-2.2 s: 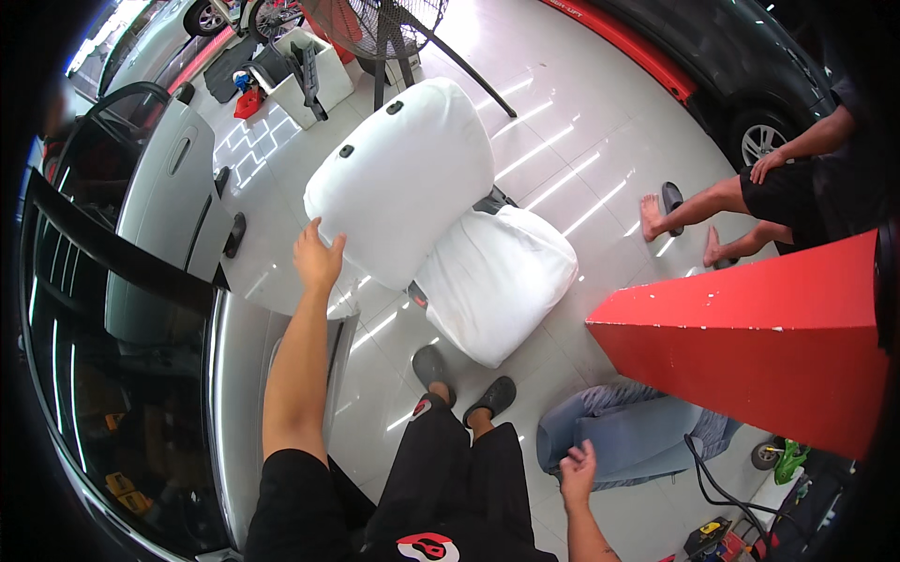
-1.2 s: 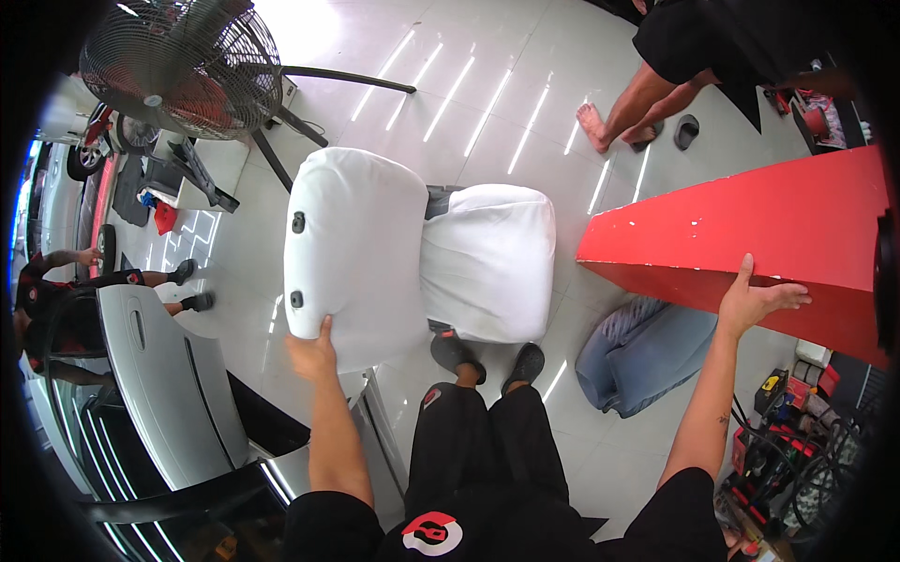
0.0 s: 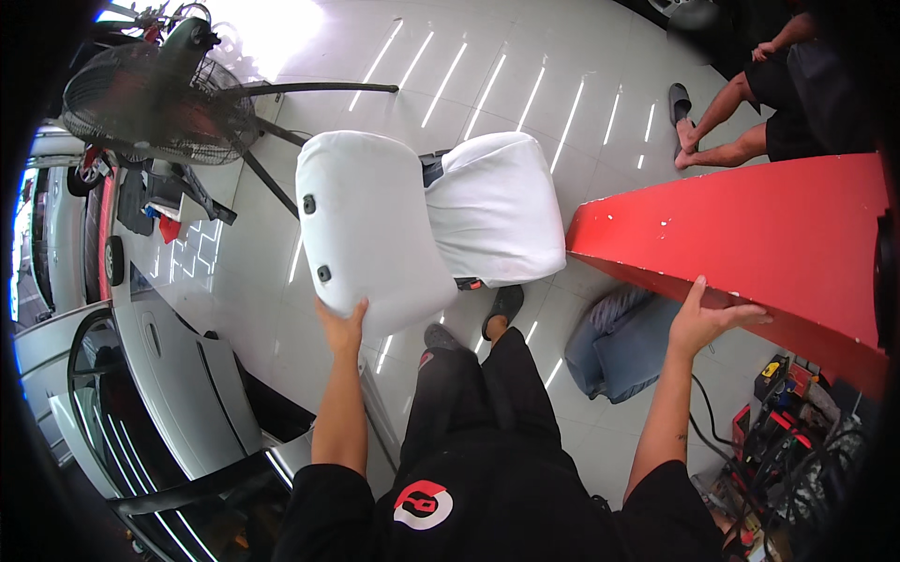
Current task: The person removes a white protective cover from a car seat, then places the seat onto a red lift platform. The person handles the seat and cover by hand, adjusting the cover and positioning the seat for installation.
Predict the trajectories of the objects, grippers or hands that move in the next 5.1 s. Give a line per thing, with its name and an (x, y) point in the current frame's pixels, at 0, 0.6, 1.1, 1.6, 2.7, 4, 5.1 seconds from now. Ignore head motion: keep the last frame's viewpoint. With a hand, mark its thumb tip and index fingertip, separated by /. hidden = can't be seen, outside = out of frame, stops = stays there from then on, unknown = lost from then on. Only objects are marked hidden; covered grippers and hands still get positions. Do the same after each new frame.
car seat with white backrest: (408, 225) (421, 221) (420, 225) (430, 220) (428, 180) (429, 187) (407, 158)
white seat cushion cover: (496, 211) (501, 208) (492, 224) (495, 221) (504, 230) (501, 247) (501, 247)
left hand: (366, 301)/(318, 295) (365, 320)/(312, 308) (353, 322)/(302, 307) (350, 309)/(312, 301) (340, 133)/(321, 102) (400, 19)/(390, 10) (386, 265)/(379, 261)
right hand: (699, 277)/(761, 306) (539, 275)/(565, 276) (566, 262)/(559, 262) (569, 260)/(554, 257) (569, 297)/(551, 295) (542, 243)/(580, 248) (401, 112)/(450, 65)

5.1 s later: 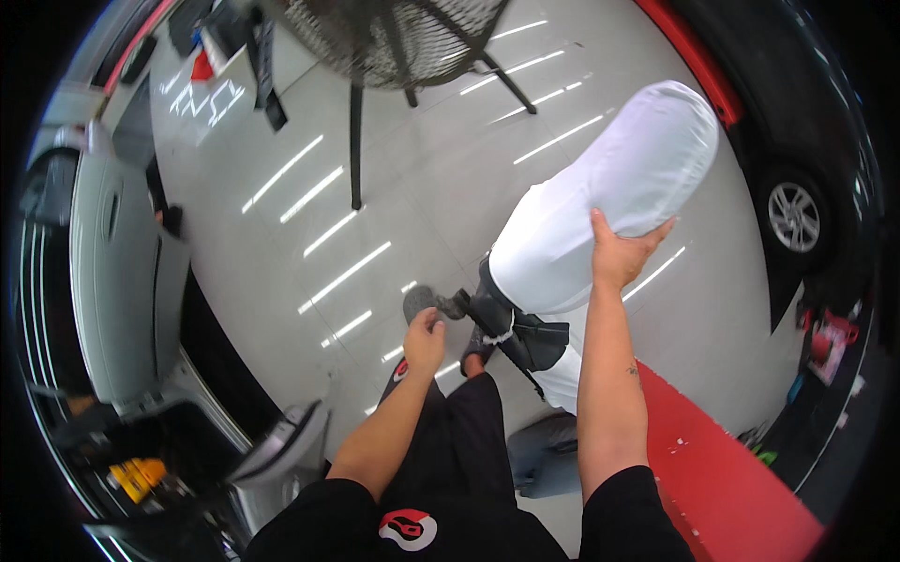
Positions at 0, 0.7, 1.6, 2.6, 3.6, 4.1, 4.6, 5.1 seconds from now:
car seat with white backrest: (562, 260) (565, 263) (586, 242) (589, 243) (592, 242) (592, 238) (593, 236) (602, 246)
left hand: (441, 319)/(432, 306) (422, 343)/(419, 336) (468, 247)/(473, 246) (446, 292)/(450, 290) (514, 260)/(521, 257) (423, 270)/(424, 266) (493, 303)/(494, 296) (523, 340)/(532, 319)
right hand: (597, 213)/(673, 219) (619, 204)/(670, 186) (641, 205)/(663, 201) (642, 209)/(674, 203) (645, 208)/(688, 202) (645, 206)/(675, 201) (644, 197)/(658, 197) (654, 189)/(671, 193)

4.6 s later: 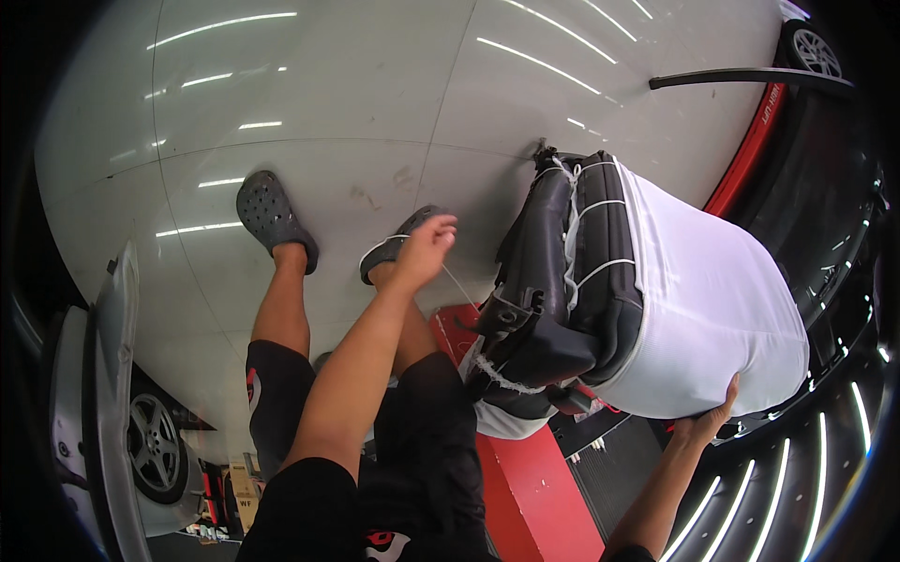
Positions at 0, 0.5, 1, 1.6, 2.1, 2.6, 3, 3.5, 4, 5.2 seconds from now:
car seat with white backrest: (640, 295) (622, 295) (638, 298) stops
left hand: (448, 233)/(451, 219) (448, 303)/(474, 284) (550, 168)/(557, 156) (550, 128)/(555, 135) (495, 122)/(492, 109) (541, 182)/(543, 180) (541, 174)/(539, 177) (489, 162)/(475, 148) (566, 235)/(559, 236) (555, 255)/(572, 217)

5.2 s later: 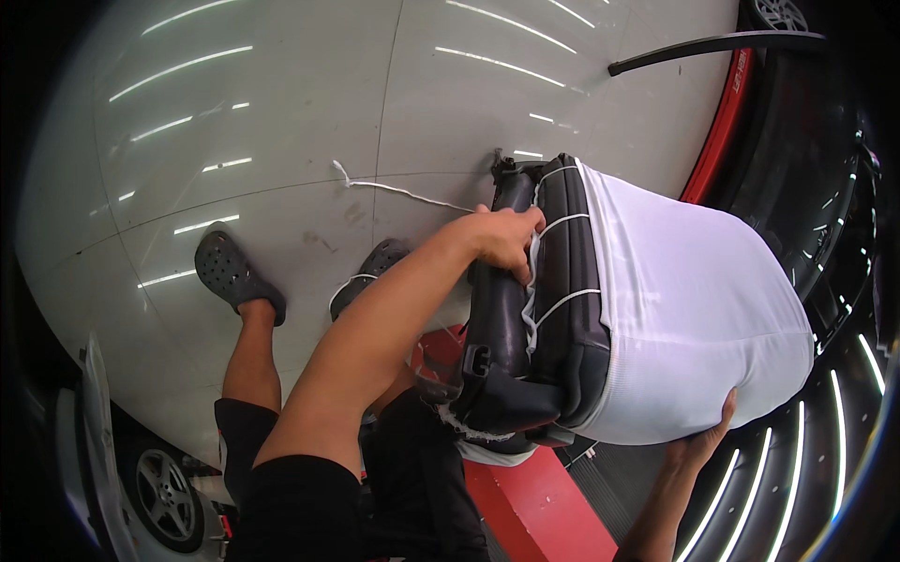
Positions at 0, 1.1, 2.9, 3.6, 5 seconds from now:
car seat with white backrest: (616, 306) (622, 298) (600, 293) (616, 281) (625, 345)
left hand: (518, 275)/(534, 229) (522, 284)/(522, 267) (398, 355)/(403, 346) (417, 339)/(418, 320) (751, 402)/(816, 350)
right hand: (734, 395)/(721, 375) (735, 384)/(722, 364) (731, 350)/(723, 338) (753, 341)/(737, 328) (696, 389)/(703, 384)

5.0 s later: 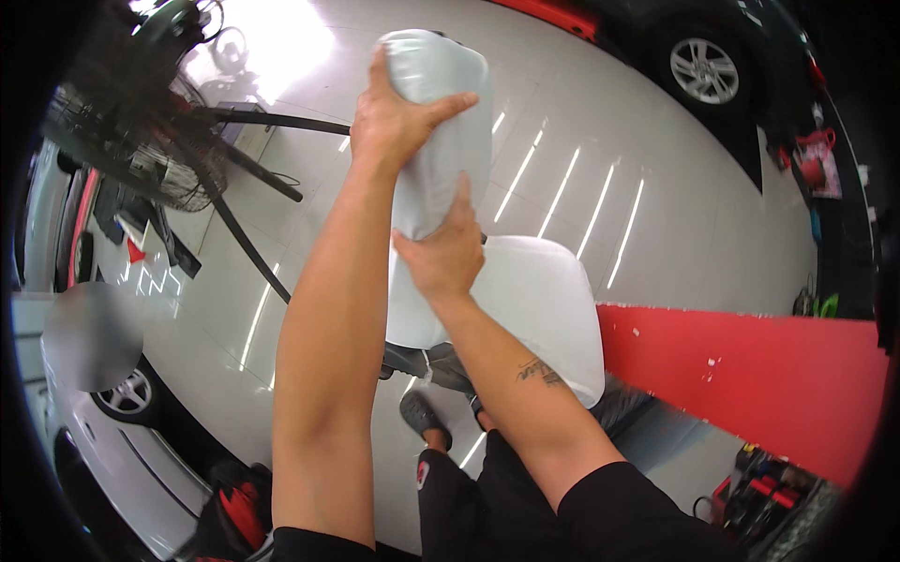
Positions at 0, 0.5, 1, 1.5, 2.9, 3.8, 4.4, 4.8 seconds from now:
car seat with white backrest: (457, 246) (438, 276) (408, 298) (417, 297) stops
white seat cushion cover: (541, 302) (541, 302) (541, 302) (541, 302) (511, 329) (503, 338) stops
left hand: (461, 105)/(365, 58) (388, 187)/(306, 146) (259, 350)/(256, 323) (368, 389)/(335, 379) (405, 349)/(405, 339) (417, 347)/(417, 319) (408, 323)/(404, 325) (419, 331)/(414, 332)
right hand: (398, 236)/(467, 177) (565, 366)/(596, 358) (534, 386)/(538, 387) (507, 365)/(551, 351) (508, 351)/(545, 323) unknown

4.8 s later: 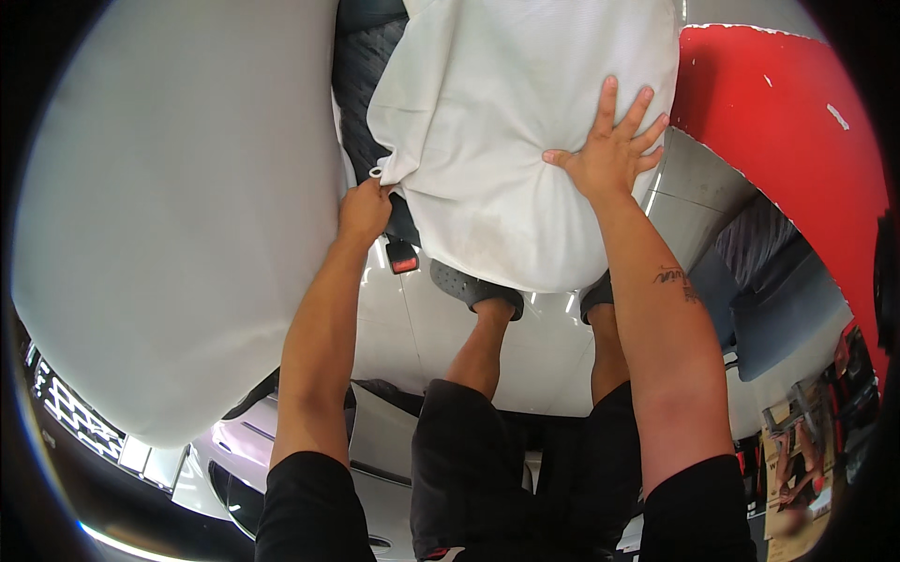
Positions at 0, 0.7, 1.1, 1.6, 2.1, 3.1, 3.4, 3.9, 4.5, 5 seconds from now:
car seat with white backrest: (288, 176) (287, 203) (296, 201) (289, 214) (297, 211) (314, 192) (314, 179) stops
white seat cushion cover: (523, 133) (528, 127) (528, 127) (531, 100) (507, 124) (560, 99) (555, 96) (562, 97) (576, 108) (580, 125)
left hand: (386, 184)/(384, 185) (182, 407)/(176, 376) (182, 400)/(172, 373) (191, 396)/(185, 369) (192, 391)/(184, 370) (188, 385)/(184, 362) (346, 363)/(317, 354) (492, 305)/(486, 285) (494, 281)/(462, 259) (559, 300)/(559, 288)
right hand: (554, 153)/(610, 79) (641, 219)/(605, 214) (459, 236)/(456, 215) (402, 227)/(406, 227) (442, 379)/(437, 368) (485, 261)/(484, 249) (479, 273)/(483, 263) (522, 302)/(521, 295) (615, 232)/(616, 231) (657, 229)/(649, 221)

